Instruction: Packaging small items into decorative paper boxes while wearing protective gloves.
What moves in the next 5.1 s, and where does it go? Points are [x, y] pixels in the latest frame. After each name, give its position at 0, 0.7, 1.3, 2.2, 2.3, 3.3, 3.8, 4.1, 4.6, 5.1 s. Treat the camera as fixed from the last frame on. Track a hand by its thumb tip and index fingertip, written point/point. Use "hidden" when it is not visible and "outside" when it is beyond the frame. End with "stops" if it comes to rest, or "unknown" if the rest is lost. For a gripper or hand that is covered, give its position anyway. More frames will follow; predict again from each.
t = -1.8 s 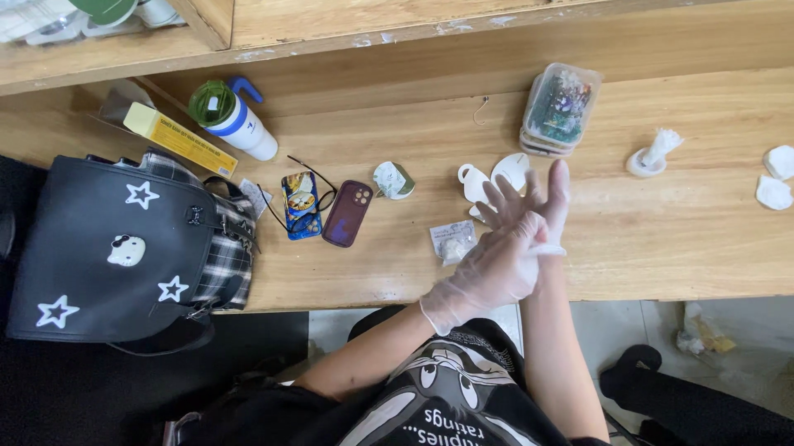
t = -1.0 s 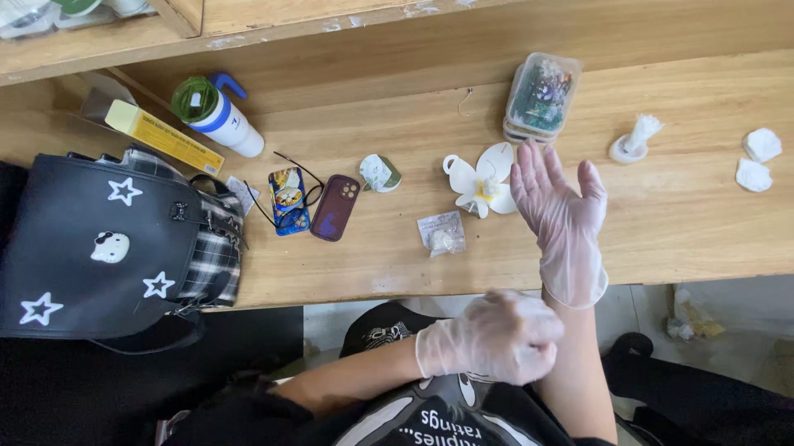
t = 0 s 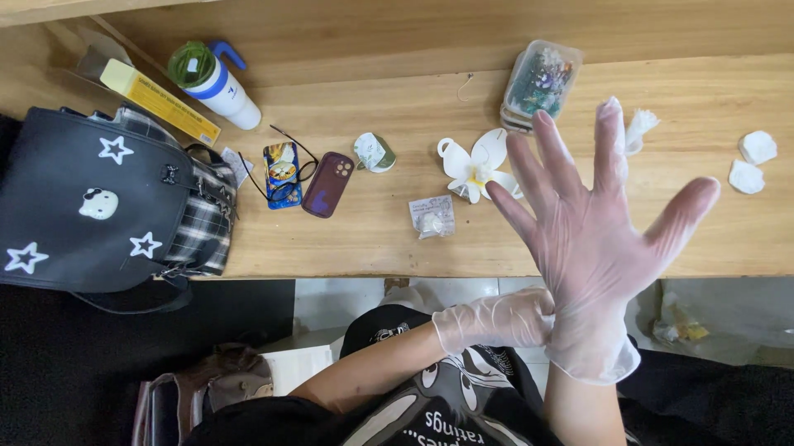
green leaf-patterned paper box: [373, 152] [373, 152] [373, 152] [373, 152] [373, 152] [370, 163] [396, 175] [405, 183] [412, 185] [418, 188]
small clear bag with white item: [432, 217] [432, 217] [432, 217] [408, 208] [409, 206] [429, 233] [372, 180] stops
left hand: [553, 336]/[562, 330] [421, 159]/[496, 132] [338, 108]/[390, 76] [410, 212]/[375, 195] [413, 218]/[385, 195] [362, 166]/[349, 116] [350, 135]/[373, 151] [350, 148]/[383, 165] [360, 140]/[352, 131] [379, 184]/[383, 179]
right hand: [716, 180]/[614, 104] [440, 231]/[416, 205] [353, 255]/[366, 266] [389, 261]/[403, 262] [401, 266]/[415, 265] [443, 240]/[442, 239] [394, 189]/[413, 167] [391, 164]/[398, 152] [397, 181]/[402, 183] [396, 191]/[402, 192]

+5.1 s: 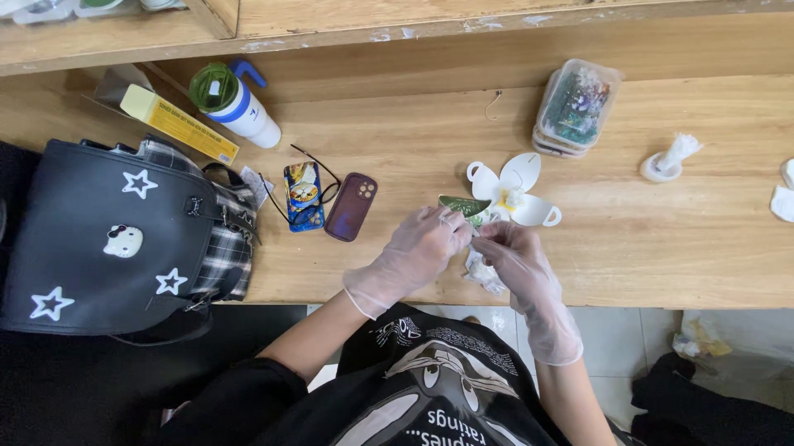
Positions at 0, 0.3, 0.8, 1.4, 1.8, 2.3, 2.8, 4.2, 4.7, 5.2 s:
green leaf-patterned paper box: [466, 214] [466, 245] [477, 249] [491, 237] [478, 248] [474, 263] [452, 225] [488, 235] [525, 244] [534, 262]
black-framed glasses: [314, 203] [314, 203] [314, 203] [314, 203] [314, 203] [314, 203] [314, 203] [314, 203] [316, 206] [385, 166]
left hand: [460, 240]/[462, 234] [462, 243]/[481, 216] [454, 233]/[450, 233] [474, 238]/[474, 222] [456, 236]/[462, 221] [463, 239]/[467, 227] [460, 239]/[463, 227] [472, 239]/[468, 236] [337, 214]/[319, 193] [386, 181]/[384, 171]
right hand: [472, 241]/[476, 240] [474, 250]/[475, 246] [473, 249]/[481, 217] [485, 233]/[499, 203] [478, 252]/[486, 205] [495, 234]/[489, 230] [482, 249]/[481, 240] [495, 252]/[491, 226] [575, 258]/[572, 248] [572, 274]/[570, 270]

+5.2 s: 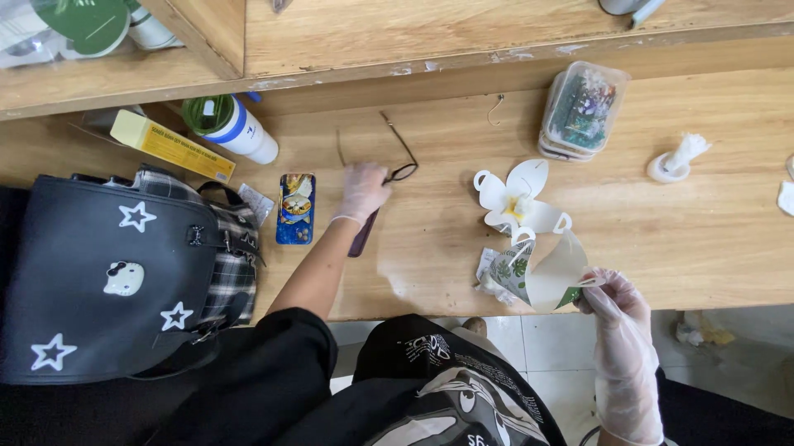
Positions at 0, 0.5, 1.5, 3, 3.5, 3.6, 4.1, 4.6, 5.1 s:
green leaf-patterned paper box: [543, 270] [539, 276] [499, 249] [490, 277] [438, 261] [443, 260] [452, 256] [444, 245] [437, 239]
small clear bag with white item: [495, 276] [495, 276] hidden hidden [500, 266] [503, 266] [529, 270] [454, 250] [439, 244]
black-framed glasses: [382, 171] [437, 166] stops
blue cartoon phone case: [295, 208] [295, 208] [180, 252] hidden hidden hidden hidden hidden hidden
maroon phone case: [363, 230] [348, 195] outside hidden hidden hidden hidden hidden hidden
left hand: [385, 188]/[383, 178] [372, 220]/[336, 192] [186, 239]/[158, 183] [469, 305]/[474, 264] [420, 283]/[424, 253] [426, 281]/[430, 251] [433, 278]/[437, 251] [439, 273]/[436, 246] [420, 256]/[412, 235]
right hand: [587, 285]/[584, 281] [584, 282]/[582, 280] [541, 243]/[540, 238] [554, 282]/[543, 258] [496, 287]/[504, 254] [498, 287]/[509, 256] [523, 281]/[532, 283] [449, 258]/[454, 253] [442, 265]/[444, 256]

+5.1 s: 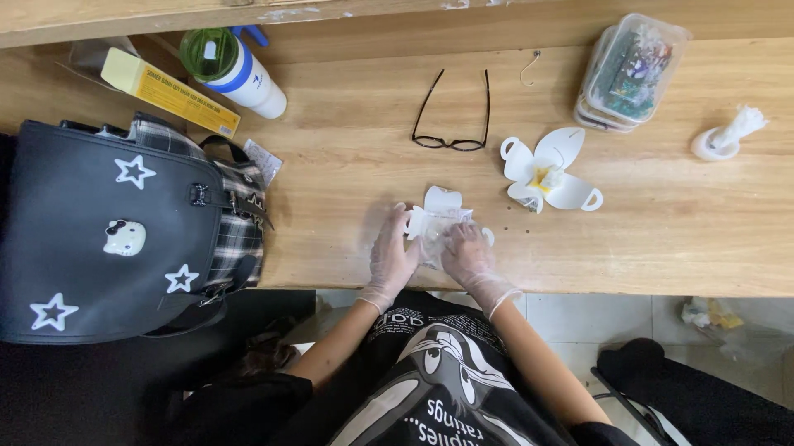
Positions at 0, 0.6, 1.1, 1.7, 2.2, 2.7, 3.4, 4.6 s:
green leaf-patterned paper box: [440, 223] [444, 227] [449, 212] [457, 215] [453, 216] [455, 219] [444, 233] [435, 226]
left hand: [422, 240]/[414, 218] [438, 241]/[424, 219] [445, 244]/[437, 208] [438, 226]/[438, 221] [442, 228]/[443, 223] [438, 224]/[440, 220] [438, 235]/[436, 231] [431, 223]/[424, 228]
right hand: [444, 249]/[447, 240] [468, 245]/[474, 245] [450, 241]/[468, 209] [484, 232]/[507, 200] [466, 227]/[467, 185] [458, 223]/[469, 196] [455, 246]/[449, 215] [443, 230]/[444, 225]

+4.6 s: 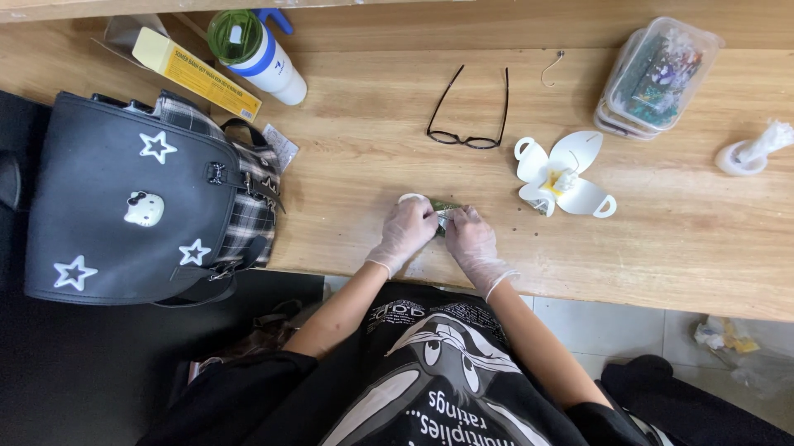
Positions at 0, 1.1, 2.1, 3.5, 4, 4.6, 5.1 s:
green leaf-patterned paper box: [440, 217] [441, 220] [443, 226] [460, 225] [481, 214] [503, 213] [495, 205]
left hand: [437, 214]/[430, 219] [439, 214]/[439, 208] [440, 225]/[444, 216] [460, 202]/[455, 198] [476, 188]/[476, 178] [511, 219]/[490, 177] [477, 179]/[481, 168]
right hand: [449, 222]/[450, 217] [446, 216]/[452, 220] [447, 231]/[448, 226] [487, 227]/[482, 217] [502, 230]/[509, 204] [541, 214]/[550, 203] [532, 224]/[543, 193]

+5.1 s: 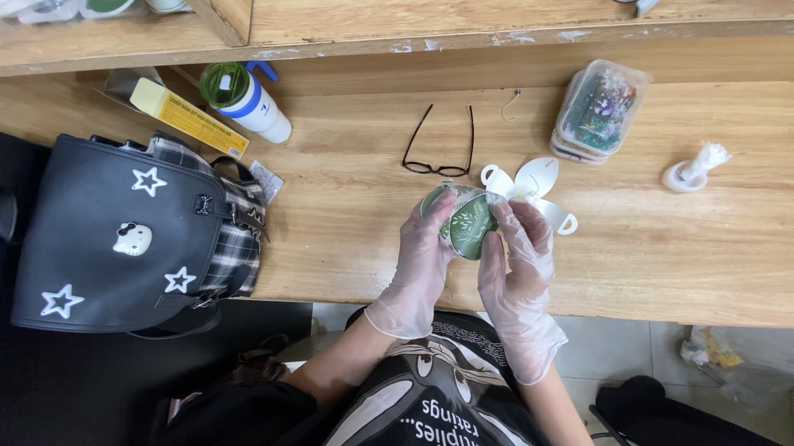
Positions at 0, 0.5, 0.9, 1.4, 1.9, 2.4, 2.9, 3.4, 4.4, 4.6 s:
green leaf-patterned paper box: [462, 221] [454, 217] [455, 218] [454, 217] [461, 210] [458, 205] [455, 204] [446, 206] [529, 208] [533, 207]
left hand: [445, 199]/[450, 190] [438, 194]/[445, 187] [440, 196]/[448, 188] [443, 199]/[449, 187] [458, 204]/[450, 173] [434, 178]/[452, 171] [458, 197]/[446, 164] [427, 178]/[440, 172] [492, 234]/[470, 173] [504, 238]/[504, 192]
right hand: [493, 235]/[498, 207] [477, 236]/[486, 198] [480, 238]/[502, 195] [478, 238]/[484, 196] [490, 235]/[495, 210] [488, 251]/[492, 227] [473, 260]/[452, 249] [494, 263]/[489, 264] [532, 216]/[562, 179] [531, 216]/[575, 186]

